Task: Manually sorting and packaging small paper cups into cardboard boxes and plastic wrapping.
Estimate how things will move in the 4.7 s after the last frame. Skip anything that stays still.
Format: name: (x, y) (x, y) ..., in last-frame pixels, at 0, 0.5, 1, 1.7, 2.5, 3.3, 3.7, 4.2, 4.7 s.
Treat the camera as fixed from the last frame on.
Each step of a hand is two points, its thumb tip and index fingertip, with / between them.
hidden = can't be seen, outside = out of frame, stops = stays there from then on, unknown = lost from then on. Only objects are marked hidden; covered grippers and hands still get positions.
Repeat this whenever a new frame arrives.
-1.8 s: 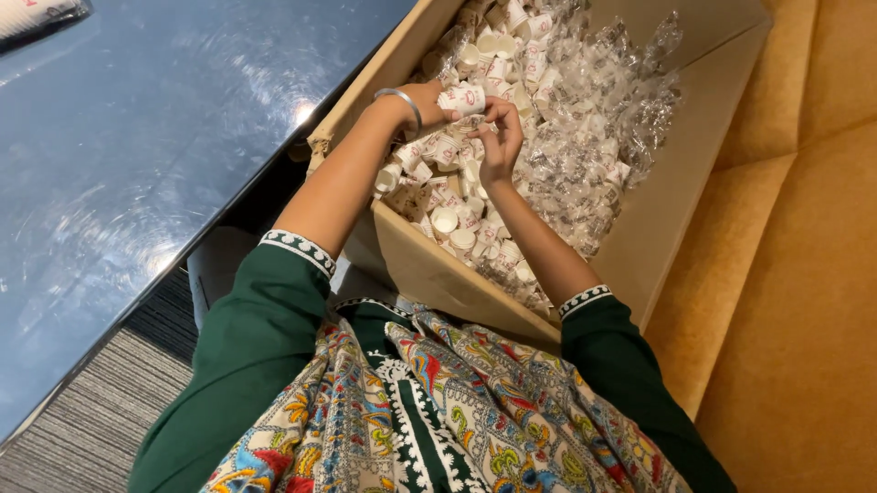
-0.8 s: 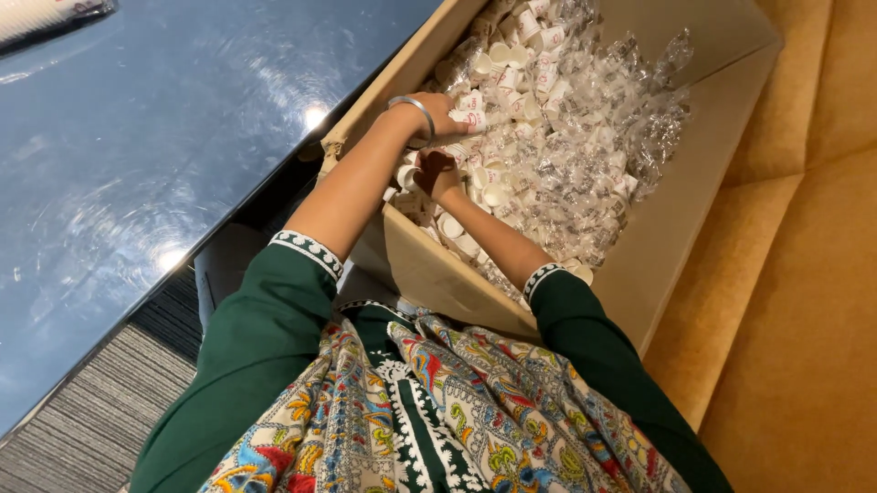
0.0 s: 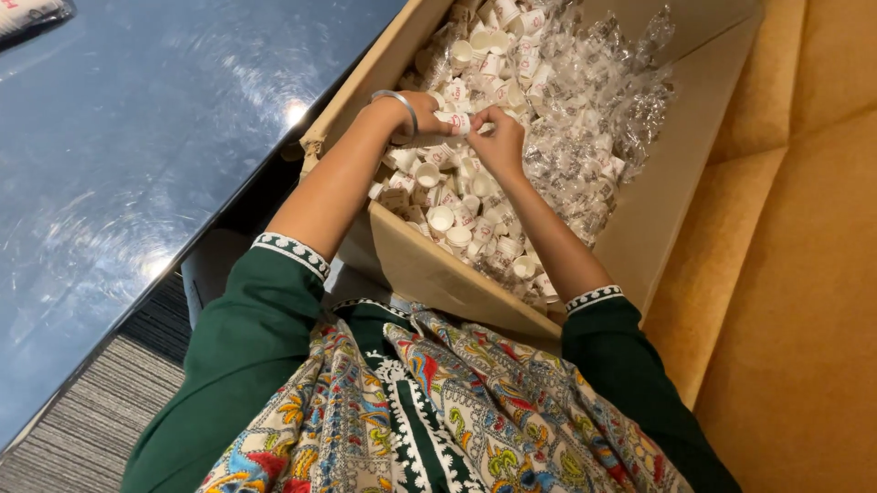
stack of white paper cups: (449, 123) (453, 102) (447, 107) (449, 125) (442, 100) (451, 119) (448, 103) (449, 99) (456, 117)
left hand: (461, 135)/(429, 121) (458, 117)/(432, 98) (457, 122)/(435, 97) (460, 137)/(438, 106) (451, 117)/(432, 91) (457, 132)/(440, 113) (456, 120)/(440, 104) (455, 115)/(438, 90) (458, 130)/(443, 106)
right hand: (468, 132)/(474, 129) (476, 130)/(480, 118) (469, 172)/(459, 167) (465, 159)/(471, 155) (487, 121)/(483, 111) (480, 118)/(485, 126) (488, 116)/(492, 97) (487, 150)/(490, 132) (446, 164)/(448, 163)

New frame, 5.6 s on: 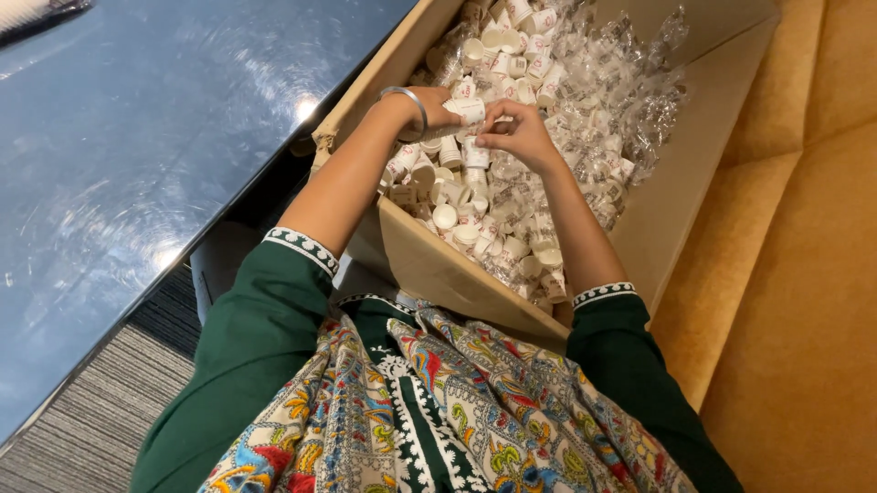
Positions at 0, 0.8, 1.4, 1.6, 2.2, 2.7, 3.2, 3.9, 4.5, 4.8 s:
stack of white paper cups: (460, 112) (459, 120) (476, 80) (480, 85) (582, 129) (587, 116) (512, 159) (521, 147) (503, 149) (505, 139)
clear plastic sleeve: hidden hidden hidden hidden hidden (522, 139) (468, 57) (495, 58) (507, 72) (512, 67)
left hand: (463, 125)/(447, 109) (482, 115)/(455, 98) (459, 58)/(456, 59) (464, 63)/(455, 70) (517, 142)/(519, 115) (518, 180)/(501, 167) (472, 65)/(445, 40) (505, 72)/(458, 43) (519, 73)/(475, 49) (520, 86)/(477, 46)
right hand: (478, 138)/(487, 129) (511, 72)/(499, 45) (420, 123)/(519, 48) (427, 128)/(519, 48) (542, 164)/(620, 68) (550, 158)/(622, 59) (494, 205)/(528, 102) (504, 187)/(548, 88) (493, 171)/(519, 101) (499, 155)/(533, 116)

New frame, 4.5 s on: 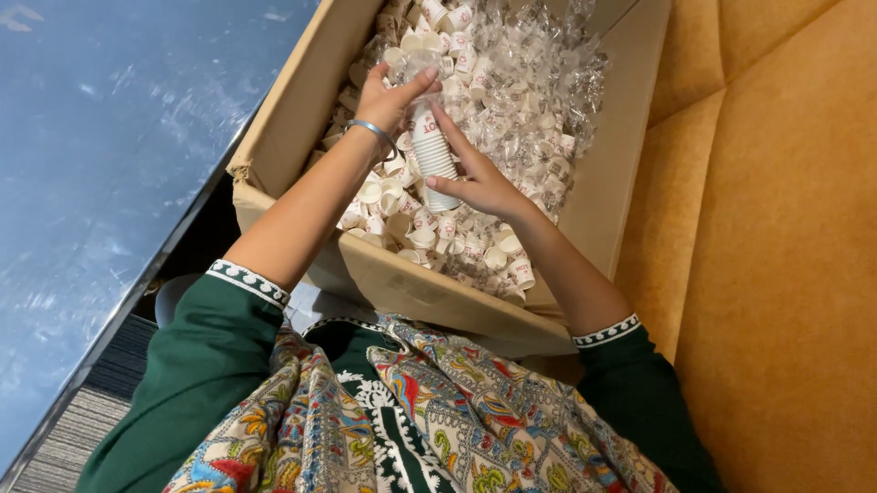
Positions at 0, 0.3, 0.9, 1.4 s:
stack of white paper cups: (434, 157) (436, 146) (444, 123) (416, 119)
clear plastic sleeve: (426, 79) (430, 75) (447, 57) (413, 62)
left hand: (435, 80)/(392, 62) (439, 92)/(393, 59) (457, 132)/(441, 93) (438, 69)/(434, 70)
right hand: (427, 181)/(441, 108) (431, 164)/(458, 120) (440, 149)/(494, 104) (417, 176)/(436, 132)

